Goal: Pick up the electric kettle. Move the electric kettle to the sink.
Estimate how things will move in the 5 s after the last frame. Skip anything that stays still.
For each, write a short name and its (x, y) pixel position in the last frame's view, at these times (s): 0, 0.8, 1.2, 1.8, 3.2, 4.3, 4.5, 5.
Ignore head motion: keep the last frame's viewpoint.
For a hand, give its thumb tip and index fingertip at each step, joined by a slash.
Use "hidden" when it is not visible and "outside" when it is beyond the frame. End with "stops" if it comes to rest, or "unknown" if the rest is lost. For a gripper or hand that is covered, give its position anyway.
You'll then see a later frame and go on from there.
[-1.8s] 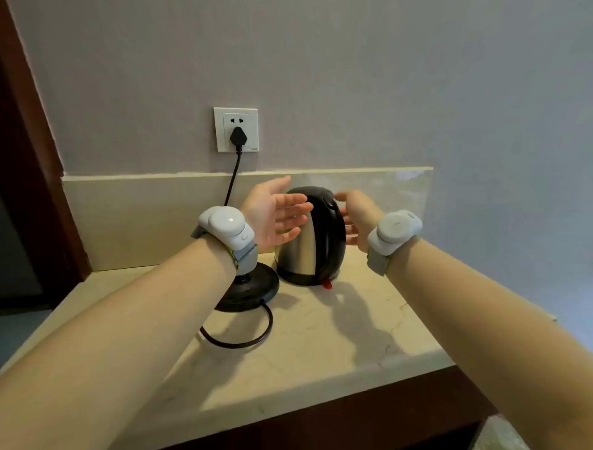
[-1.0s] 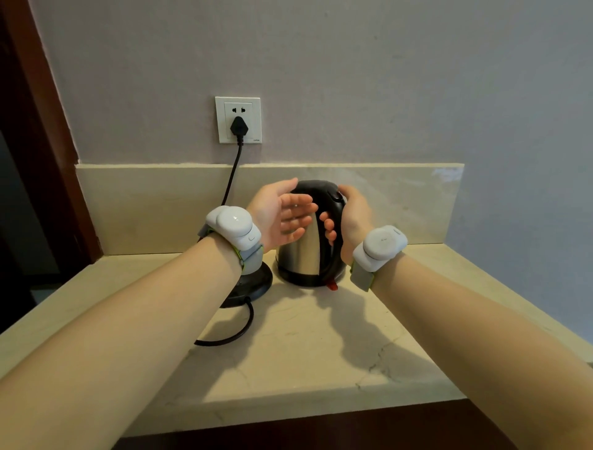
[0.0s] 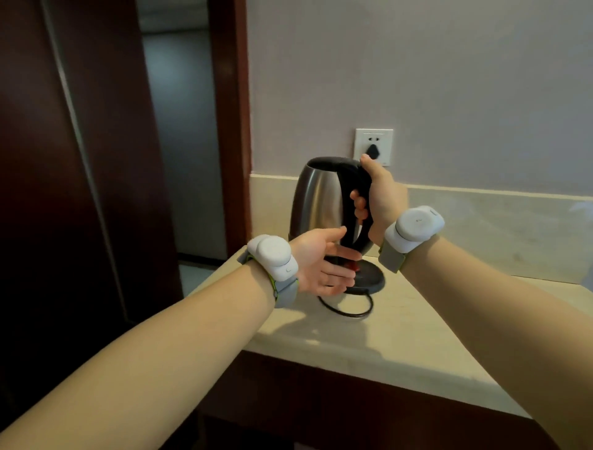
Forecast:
stainless steel electric kettle: (327, 210) outside outside hidden hidden hidden hidden hidden
left hand: (345, 233)/(357, 261) outside outside unknown
right hand: (363, 159)/(353, 182) outside outside unknown

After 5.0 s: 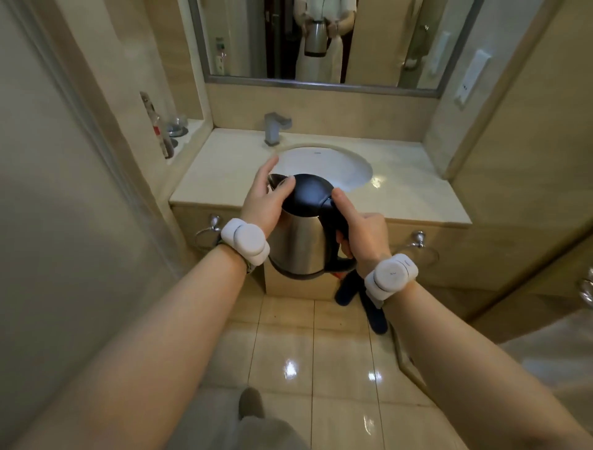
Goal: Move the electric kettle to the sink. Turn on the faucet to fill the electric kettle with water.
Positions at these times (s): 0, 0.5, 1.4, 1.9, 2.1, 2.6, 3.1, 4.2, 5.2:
stainless steel electric kettle: (306, 227) (293, 151) (315, 130) (311, 137) (307, 139) (302, 147) (292, 147) stops
left hand: (293, 180)/(281, 160) (296, 122)/(296, 118) (316, 110)/(312, 104) (315, 120)/(313, 111) (313, 123)/(313, 113) (300, 110)/(303, 115) (292, 117)/(294, 122) stops
right hand: (334, 192)/(341, 238) (314, 126)/(312, 159) (331, 115)/(328, 136) (327, 126)/(320, 146) (323, 129)/(316, 148) (320, 139)/(313, 152) (307, 135)/(310, 156) (308, 138)/(302, 148) (307, 141)/(301, 149)

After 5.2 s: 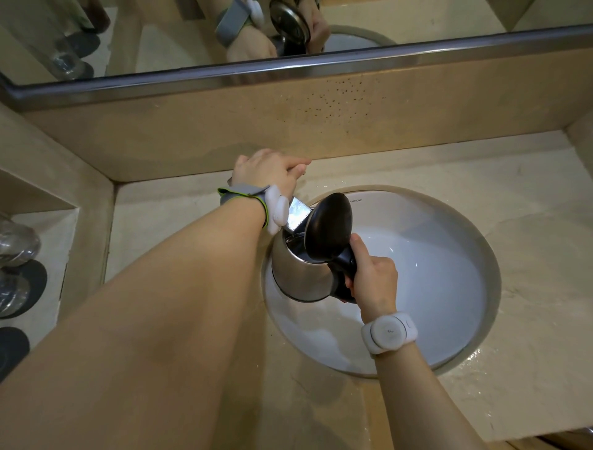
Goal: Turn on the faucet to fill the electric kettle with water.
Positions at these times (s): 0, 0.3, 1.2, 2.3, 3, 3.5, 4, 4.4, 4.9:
left hand: (298, 161)/(307, 158) (299, 161)/(308, 160) (302, 161)/(300, 166) stops
right hand: (353, 236)/(348, 279) (352, 236)/(346, 278) (350, 243)/(348, 283) (347, 245)/(344, 286) (349, 248)/(347, 291) stops

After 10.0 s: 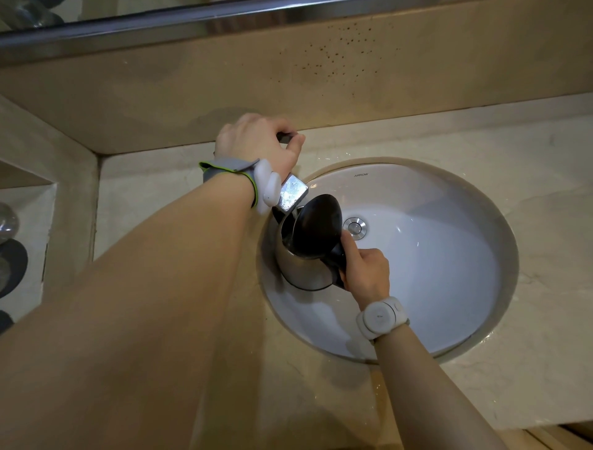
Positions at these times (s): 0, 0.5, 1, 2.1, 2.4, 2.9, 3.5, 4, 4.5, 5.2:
right hand: (343, 229)/(350, 276) (341, 231)/(347, 276) (344, 232)/(346, 277) (344, 231)/(353, 277) (343, 231)/(351, 276) (343, 231)/(350, 276) (341, 238)/(336, 272) (342, 235)/(340, 268) (343, 238)/(341, 269) (341, 239)/(334, 262)

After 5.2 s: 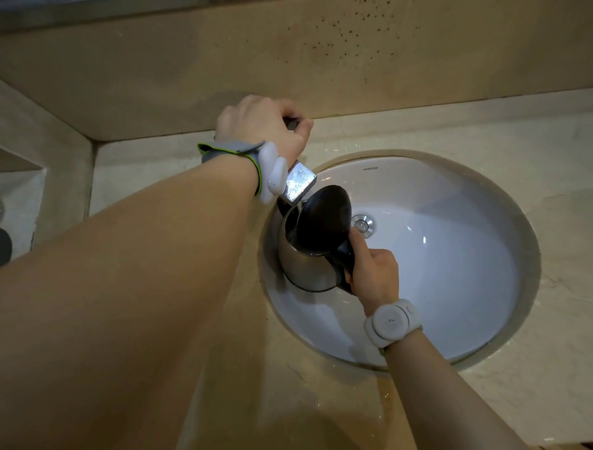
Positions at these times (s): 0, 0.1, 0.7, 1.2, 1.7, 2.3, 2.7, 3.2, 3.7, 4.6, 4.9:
right hand: (349, 235)/(341, 260) (349, 236)/(344, 259) (349, 237)/(344, 267) (353, 233)/(351, 273) (354, 230)/(354, 274) (352, 228)/(353, 276) (354, 225)/(350, 275) stops

